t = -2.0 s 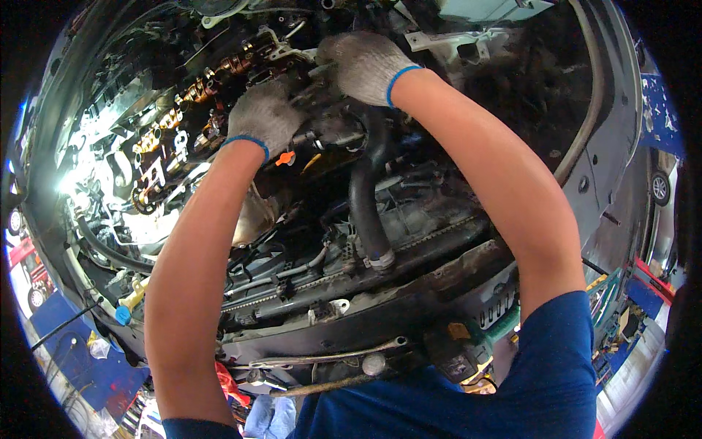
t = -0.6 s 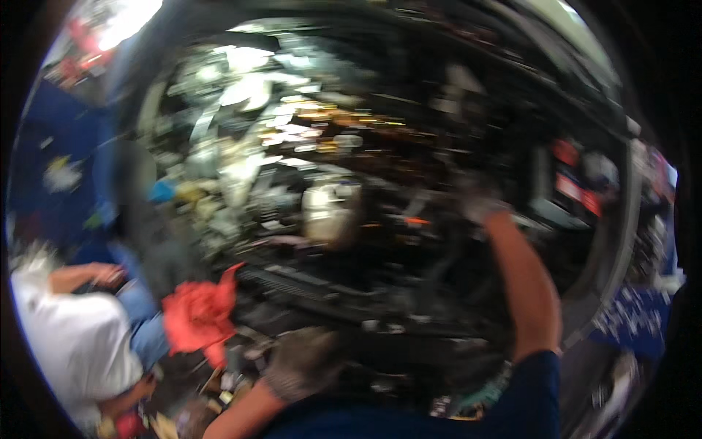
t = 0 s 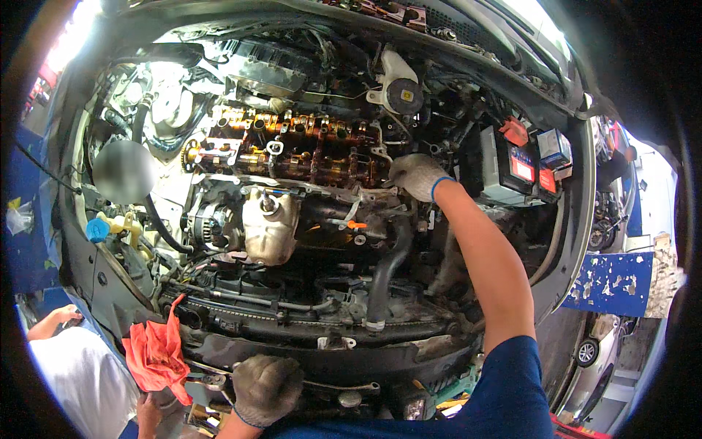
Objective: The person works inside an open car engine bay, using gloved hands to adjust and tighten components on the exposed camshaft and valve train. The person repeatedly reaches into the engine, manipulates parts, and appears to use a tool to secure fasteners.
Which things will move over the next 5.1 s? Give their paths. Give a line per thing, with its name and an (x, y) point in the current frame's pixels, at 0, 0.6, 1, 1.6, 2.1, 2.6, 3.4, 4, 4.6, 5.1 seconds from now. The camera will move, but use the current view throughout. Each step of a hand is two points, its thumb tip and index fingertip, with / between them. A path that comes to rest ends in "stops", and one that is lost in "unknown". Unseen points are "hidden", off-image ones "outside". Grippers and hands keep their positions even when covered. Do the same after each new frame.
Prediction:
small flat metal scraper blade: (386, 182) (387, 186) (387, 182) (380, 186) (376, 188) (369, 191) (366, 191) (366, 258) (457, 369) (447, 291)
left hand: (297, 374)/(293, 366) (294, 372)/(291, 367) (292, 374)/(287, 366) (289, 376)/(284, 368) (284, 378)/(282, 369) (348, 194)/(344, 186) (348, 189)/(361, 177) (341, 262)/(345, 248) (306, 299)/(320, 265) (336, 331)/(328, 307)
right hand: (399, 180)/(394, 177) (396, 190)/(396, 186) (399, 183)/(397, 179) (385, 189)/(388, 188) (378, 189)/(386, 193) (378, 193)/(381, 190) (369, 208)/(367, 201) (387, 270)/(385, 263) (465, 388)/(467, 371) (483, 405)/(484, 386)

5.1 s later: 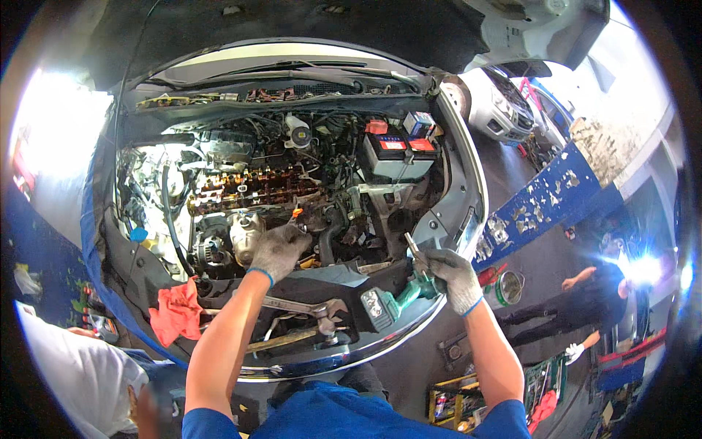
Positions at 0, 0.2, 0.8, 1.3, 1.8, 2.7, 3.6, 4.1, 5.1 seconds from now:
small flat metal scraper blade: (364, 212) (358, 204) (344, 185) (314, 199) (312, 201) stops
left hand: (305, 241)/(299, 238) (316, 254)/(310, 249) (326, 273)/(321, 270) (326, 265)/(321, 256) (297, 285)/(291, 280) stops
right hand: (432, 267)/(424, 256) (415, 234)/(406, 222) (352, 185)/(346, 183) (327, 197)/(319, 196) (323, 198)/(315, 200) (321, 198)/(313, 199) (315, 198)/(308, 201) (319, 196)/(312, 198) (326, 193)/(328, 192)

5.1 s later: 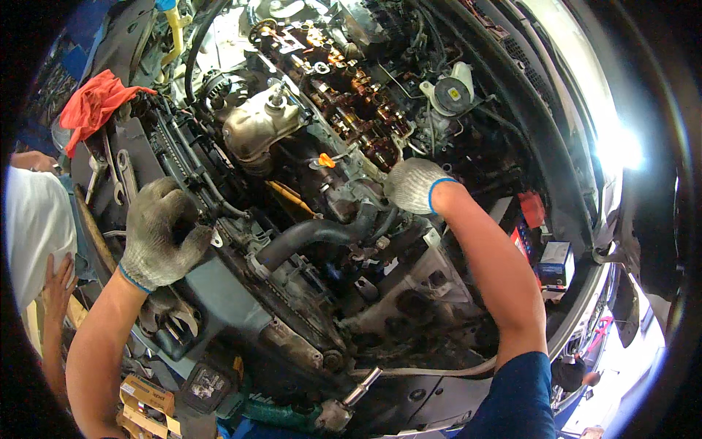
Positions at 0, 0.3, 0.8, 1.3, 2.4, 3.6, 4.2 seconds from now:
small flat metal scraper blade: (368, 167) (367, 166) (378, 171) (362, 165) (367, 168) (388, 186) (379, 189)
right hand: (395, 188)/(399, 191) (379, 167)/(376, 168) (388, 171)/(385, 169) (377, 169)/(371, 166) (381, 173)/(382, 174) (393, 191)/(401, 188) (388, 190)/(394, 187)

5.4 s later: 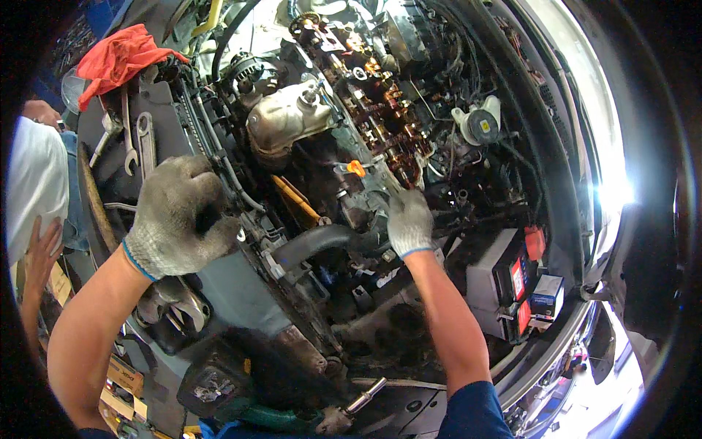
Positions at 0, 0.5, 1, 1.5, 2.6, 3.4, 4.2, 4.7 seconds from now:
small flat metal scraper blade: (388, 189) (388, 189) (397, 201) (392, 198) (401, 202) (391, 198) (384, 193) (395, 199)
right hand: (394, 199)/(400, 200) (395, 199)/(398, 201) (400, 208)/(408, 207) (394, 205)/(406, 200) (405, 209)/(413, 208) (396, 204)/(404, 209) (391, 205)/(397, 204) (397, 203)/(404, 206)

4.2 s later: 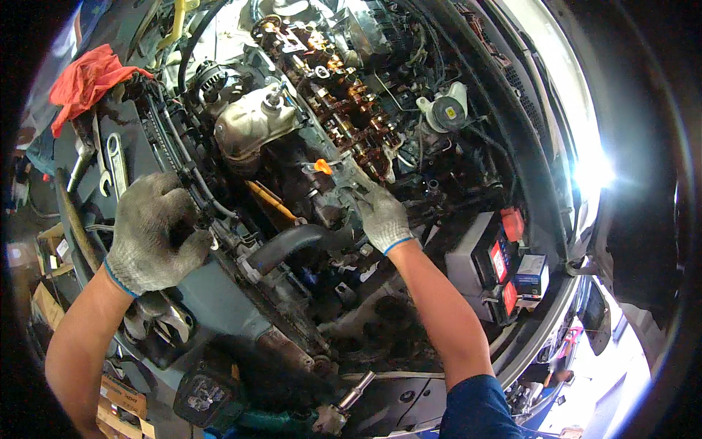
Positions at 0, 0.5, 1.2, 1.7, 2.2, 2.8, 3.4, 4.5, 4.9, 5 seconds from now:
small flat metal scraper blade: (355, 189) (367, 194) (366, 197) (354, 188) (378, 202) (394, 184) (387, 174) (384, 188) (386, 177) (386, 177)
right hand: (363, 199)/(370, 198) (369, 197)/(377, 200) (370, 205)/(375, 197) (369, 207)/(368, 192) (376, 233)/(371, 224) (397, 187)/(399, 181) (387, 182)/(389, 180) (382, 201)/(386, 197) (388, 182)/(389, 183) (390, 182)/(388, 182)

